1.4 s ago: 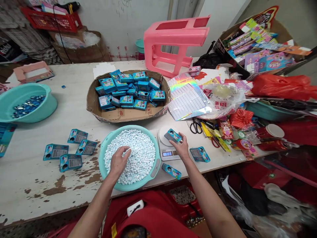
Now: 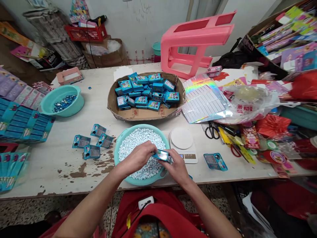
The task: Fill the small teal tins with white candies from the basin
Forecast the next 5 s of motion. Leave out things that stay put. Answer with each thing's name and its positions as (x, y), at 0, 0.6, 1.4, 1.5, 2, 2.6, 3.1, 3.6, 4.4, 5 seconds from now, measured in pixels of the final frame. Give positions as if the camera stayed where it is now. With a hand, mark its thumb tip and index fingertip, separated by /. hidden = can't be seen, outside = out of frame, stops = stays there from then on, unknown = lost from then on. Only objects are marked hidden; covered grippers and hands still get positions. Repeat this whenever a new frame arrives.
small teal tin: (162, 157) (163, 153) (101, 158) stops
small teal tin: hidden hidden (182, 172) (188, 170) (185, 137) (185, 137) (186, 137) (156, 149) (168, 138) (188, 136)
left hand: (152, 152)/(157, 154) (145, 151)/(148, 144) (102, 160)/(97, 158) (104, 159)/(99, 155) (155, 152)/(154, 149) (137, 135)/(139, 137) (143, 134)/(142, 137) (145, 128)/(146, 135) (136, 119)/(135, 119) (134, 97)/(133, 97)
right hand: (160, 160)/(161, 152) (162, 158)/(164, 152) (183, 177)/(185, 170) (187, 172)/(189, 166) (188, 138)/(193, 133) (197, 141)/(198, 138) (182, 138)/(187, 134) (154, 153)/(156, 144) (168, 140)/(172, 134) (186, 135)/(193, 132)

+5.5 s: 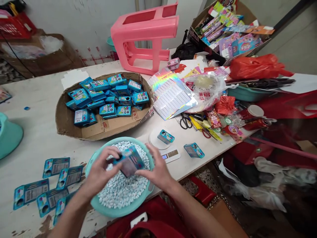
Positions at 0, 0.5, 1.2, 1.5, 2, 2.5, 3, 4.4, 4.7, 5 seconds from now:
small teal tin: (130, 161) (148, 196) (132, 181) (131, 183) (133, 179) (128, 179) (126, 180) (132, 176) (133, 175) (134, 172)
left hand: (117, 161)/(113, 156) (138, 165)/(136, 162) (107, 170)/(112, 173) (110, 166)/(114, 172) (112, 163)/(116, 171) (109, 163)/(114, 169) (101, 164)/(108, 167) unknown
right hand: (142, 169)/(147, 149) (146, 196)/(149, 184) (129, 187)/(129, 178) (128, 188)/(129, 178) (127, 185)/(128, 175) (124, 185)/(124, 174) (125, 187)/(126, 176) (129, 181)/(129, 172) (128, 179)/(129, 169) (129, 177)/(130, 167)

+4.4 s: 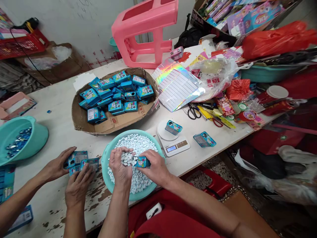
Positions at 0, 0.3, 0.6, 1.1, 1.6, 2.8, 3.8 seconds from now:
small teal tin: (173, 128) (173, 128) (173, 128) (173, 128) (173, 128) (173, 128) (155, 144)
small teal tin: (142, 162) (142, 161) (143, 159) (141, 160) (140, 159) (187, 166) (179, 165)
right hand: (139, 166)/(139, 158) (138, 165)/(139, 155) (139, 163)/(139, 153) (138, 164)/(137, 154) (135, 165)/(135, 156) (187, 170)/(188, 163) (157, 150)/(155, 141)

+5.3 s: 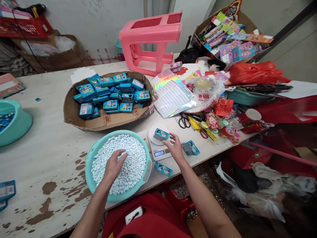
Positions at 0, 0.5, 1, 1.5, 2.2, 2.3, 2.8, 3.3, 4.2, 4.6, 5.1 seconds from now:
small teal tin: (161, 135) (164, 136) (164, 136) (162, 135) (125, 155) (124, 157) (112, 175) (61, 164) (64, 165) stops
small teal tin: (163, 169) (163, 169) (163, 169) (163, 169) (163, 169) (163, 169) (163, 169) (161, 169) (160, 135) (160, 135) (145, 143)
left hand: (126, 153)/(126, 151) (135, 152)/(134, 151) (146, 144)/(146, 142) (126, 154)/(126, 151) (111, 146)/(117, 148) (111, 149)/(115, 150) (100, 187)/(105, 174) (62, 167)/(56, 168) (125, 161)/(123, 157) (111, 151)/(113, 155) (109, 140)/(108, 149)
right hand: (165, 141)/(169, 133) (189, 166)/(189, 161) (191, 184)/(191, 181) (160, 137)/(164, 130) (124, 160)/(123, 152) (122, 162)/(122, 153) (106, 182)/(111, 167) (160, 178)/(164, 170) (179, 153)/(182, 149) (171, 143)/(174, 139) (142, 148)/(145, 139)

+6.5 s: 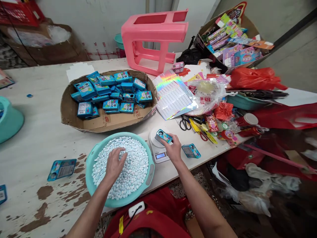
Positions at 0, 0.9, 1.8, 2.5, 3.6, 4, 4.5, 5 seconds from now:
small teal tin: (164, 138) (166, 137) (166, 137) (155, 147) (71, 176) (68, 184) (65, 186) (65, 186)
small teal tin: (191, 151) (191, 151) (191, 151) (191, 151) (191, 151) (180, 142) (164, 137) (164, 137)
left hand: (127, 153)/(126, 150) (132, 152)/(133, 154) (159, 137)/(163, 130) (126, 154)/(127, 159) (72, 177)/(61, 170) (67, 188)/(58, 185) (124, 165)/(123, 158) (128, 154)/(128, 158)
right hand: (162, 139)/(166, 135) (180, 164)/(181, 161) (188, 156)/(204, 153) (156, 152)/(159, 144) (187, 150)/(201, 144) (178, 145)/(184, 141) (178, 141)/(179, 136) (184, 151)/(183, 149)

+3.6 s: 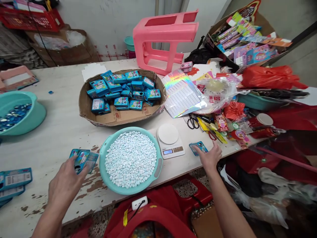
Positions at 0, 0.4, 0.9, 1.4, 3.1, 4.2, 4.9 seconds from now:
small teal tin: (87, 162) (83, 170) stops
small teal tin: (198, 148) (188, 138) (172, 132) stops
small teal tin: (121, 102) (121, 102) (121, 102) (121, 102) (121, 102) (152, 165) (181, 174)
left hand: (89, 162)/(79, 156) (83, 173)/(75, 170) (134, 155)/(133, 150) (138, 146)/(137, 149) (135, 107)/(133, 102) (159, 162)/(161, 145) (141, 148)/(140, 147)
right hand: (195, 145)/(209, 140) (186, 140)/(191, 137) (186, 136)/(187, 132) (191, 147)/(191, 145) (174, 130)/(177, 127) (157, 171)/(160, 155) (183, 175)/(184, 169)

